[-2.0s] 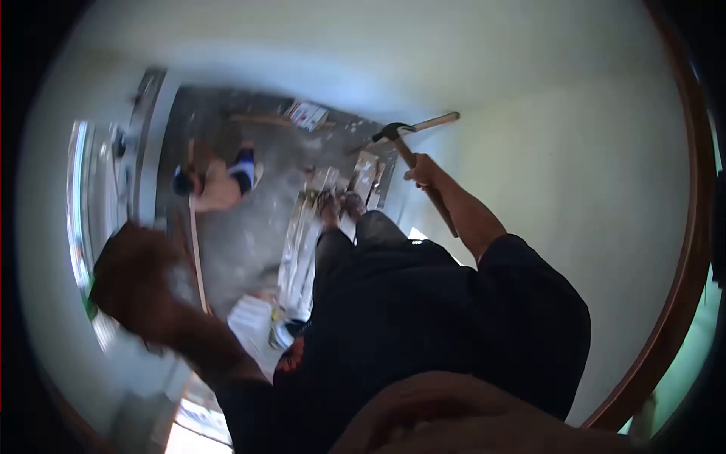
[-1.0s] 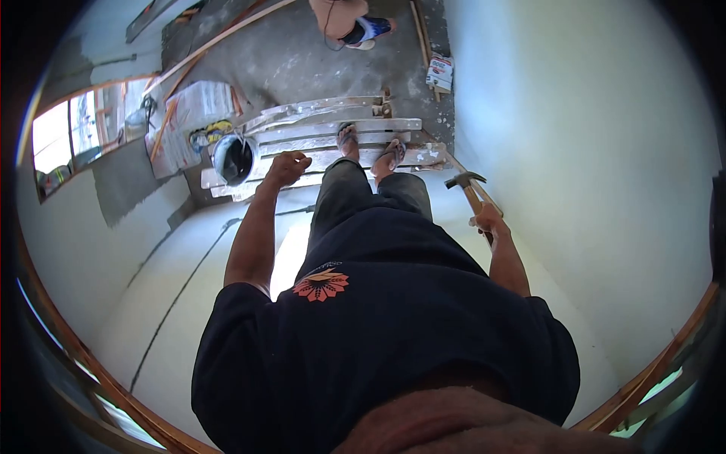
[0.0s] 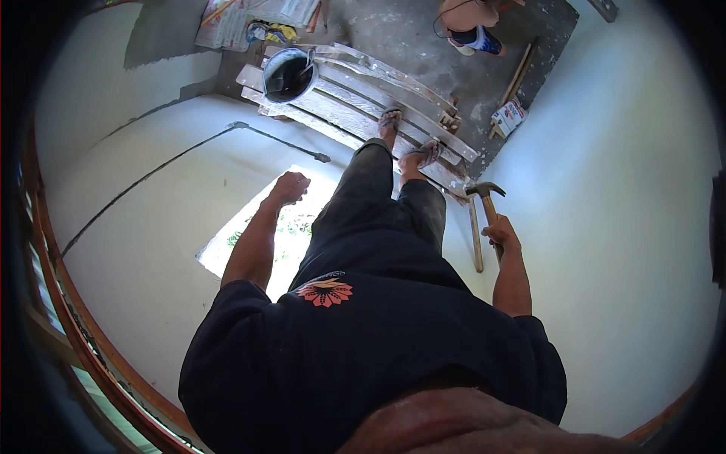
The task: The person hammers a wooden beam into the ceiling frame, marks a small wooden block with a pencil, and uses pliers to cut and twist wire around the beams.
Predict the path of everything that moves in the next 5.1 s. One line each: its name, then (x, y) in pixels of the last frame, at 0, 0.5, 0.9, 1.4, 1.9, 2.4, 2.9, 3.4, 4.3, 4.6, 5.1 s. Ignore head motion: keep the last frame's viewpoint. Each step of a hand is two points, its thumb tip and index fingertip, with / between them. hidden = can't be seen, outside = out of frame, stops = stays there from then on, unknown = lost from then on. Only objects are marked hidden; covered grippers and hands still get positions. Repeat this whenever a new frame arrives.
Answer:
claw hammer with wooden handle: (491, 216) (474, 209) (451, 200) (441, 196) (446, 192) (479, 171) (475, 162) (496, 187) (567, 336) (592, 380) outside
left hand: (308, 180)/(305, 187) (293, 107)/(290, 112) (302, 84)/(304, 83) (306, 82)/(306, 84) (300, 90)/(298, 89) (429, 176)/(428, 177) (473, 185)/(466, 185) (479, 211)/(498, 185) (545, 336)/(554, 332) (579, 376)/(585, 373) outside
right hand: (484, 231)/(490, 226) (464, 222)/(471, 218) (440, 209)/(447, 208) (429, 203)/(437, 203) (431, 193)/(442, 195) (464, 165)/(473, 168) (476, 174)/(466, 170) (481, 242)/(484, 234) outside outside outside

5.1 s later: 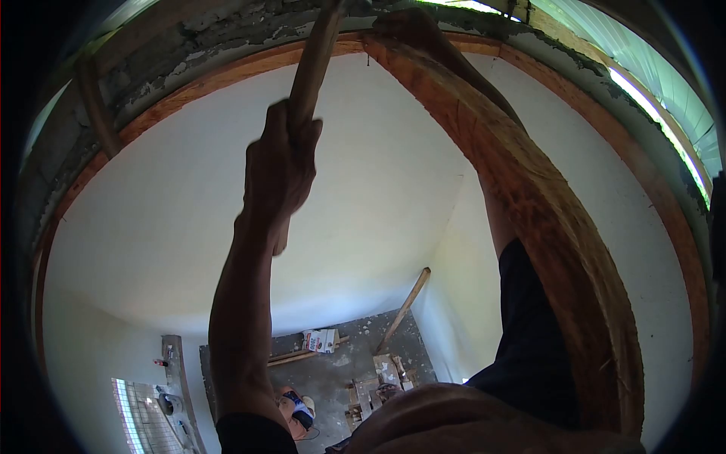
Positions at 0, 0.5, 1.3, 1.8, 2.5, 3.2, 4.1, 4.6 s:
claw hammer with wooden handle: (309, 85) (336, 58) (337, 49) (338, 43) (341, 52) (334, 52) (333, 54) (277, 250)
left hand: (314, 125)/(299, 117) (337, 85)/(317, 81) (341, 80)/(315, 78) (343, 85)/(319, 78) (335, 82)/(314, 71) (325, 80)/(309, 70) (329, 84)/(312, 76) (297, 270)/(284, 273)
right hand: (373, 37)/(372, 29) (372, 37)/(368, 29) (396, 44)/(380, 30) (390, 40)/(381, 33) (393, 39)/(386, 32) (392, 38)/(387, 33) (391, 41)/(385, 34) (380, 55)/(377, 36)

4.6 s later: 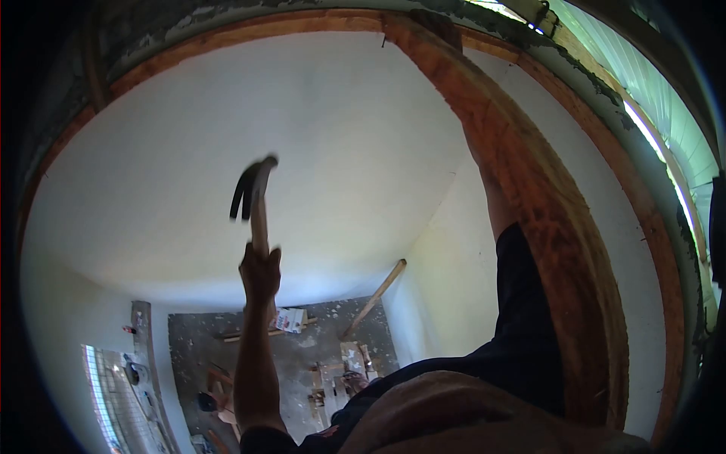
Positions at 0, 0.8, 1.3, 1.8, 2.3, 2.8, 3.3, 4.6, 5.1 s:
claw hammer with wooden handle: (259, 227) outside (330, 451) outside outside outside outside hidden hidden
left hand: (277, 250)/(263, 252) outside outside outside outside outside outside unknown
right hand: (398, 39)/(399, 19) (380, 250)/(382, 222) (391, 247)/(393, 215) (447, 78)/(453, 55) (436, 63)/(447, 53) (268, 225)/(256, 198) (272, 445)/(258, 438) outside outside

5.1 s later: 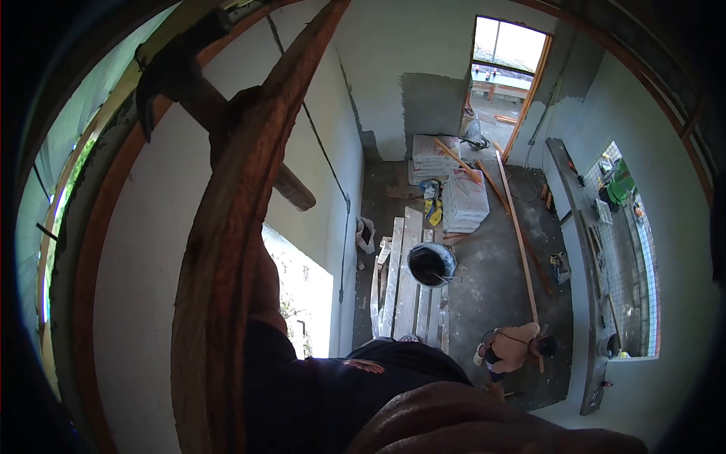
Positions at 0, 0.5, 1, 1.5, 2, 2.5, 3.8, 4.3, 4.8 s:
claw hammer with wooden handle: (216, 113) (212, 215) (267, 226) (283, 256) (330, 319) (366, 343) (344, 338) (263, 330) (123, 290)
left hand: (228, 151)/(253, 104) (230, 221)/(258, 174) (229, 240)/(267, 198) (250, 247)/(266, 224) (340, 306)/(338, 311) (385, 338)/(374, 341) (354, 349)/(344, 351) (330, 336)/(321, 337) (142, 294)/(128, 291)
right hand: (479, 391)/(481, 387) (503, 349)/(504, 346) (476, 375)/(482, 370) (470, 369)/(473, 365) (450, 363)/(453, 361) (414, 342)/(412, 345) unknown

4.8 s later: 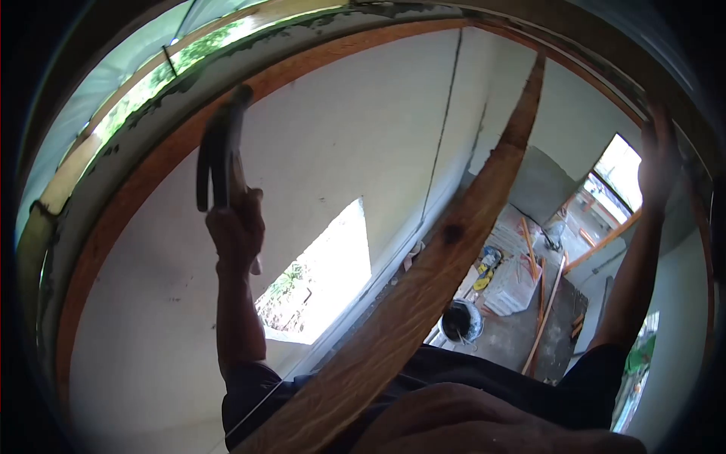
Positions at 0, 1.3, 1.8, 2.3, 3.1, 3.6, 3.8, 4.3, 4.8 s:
claw hammer with wooden handle: (235, 176) (134, 107) (116, 126) (120, 117) (115, 128) (116, 107) (120, 113) (232, 257) (320, 370)
left hand: (255, 194)/(239, 180) (140, 113)/(130, 101) (132, 125)/(117, 141) (134, 124)/(115, 134) (122, 118)/(110, 123) (134, 95)/(118, 96) (121, 103)/(148, 62) (234, 286)/(249, 289) (328, 374)/(321, 379)
right hand: (642, 121)/(651, 97) (460, 341)/(412, 221) (441, 212)/(432, 188) (415, 216)/(416, 168) (442, 214)/(443, 198) (439, 211)/(435, 190) (468, 224)/(428, 181) (524, 274)/(530, 108) (509, 283)/(516, 272)

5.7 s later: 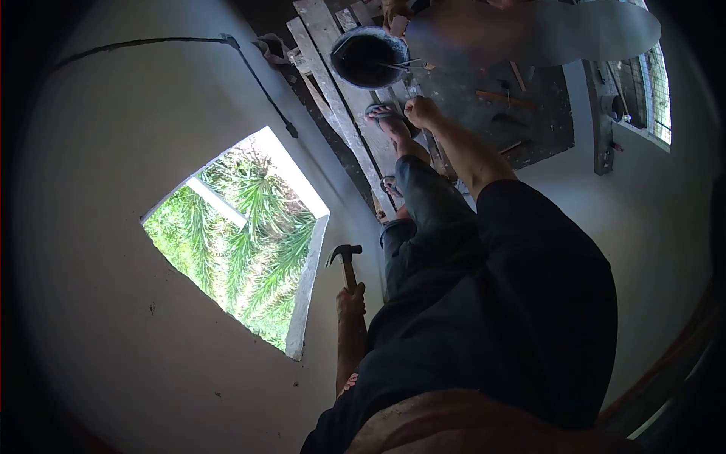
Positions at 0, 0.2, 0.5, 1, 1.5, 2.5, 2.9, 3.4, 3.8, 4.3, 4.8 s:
claw hammer with wooden handle: (351, 281) (363, 263) (377, 250) (372, 241) (349, 284) hidden hidden hidden hidden hidden hidden
left hand: (363, 284)/(359, 293) (373, 260)/(370, 270) (388, 242)/(383, 252) (383, 233)/(383, 242) (359, 283)/(360, 295) unknown
right hand: (404, 111)/(408, 110) (387, 89)/(387, 86) (370, 75)/(372, 73) (368, 73)/(371, 72) (358, 104)/(354, 105) unknown

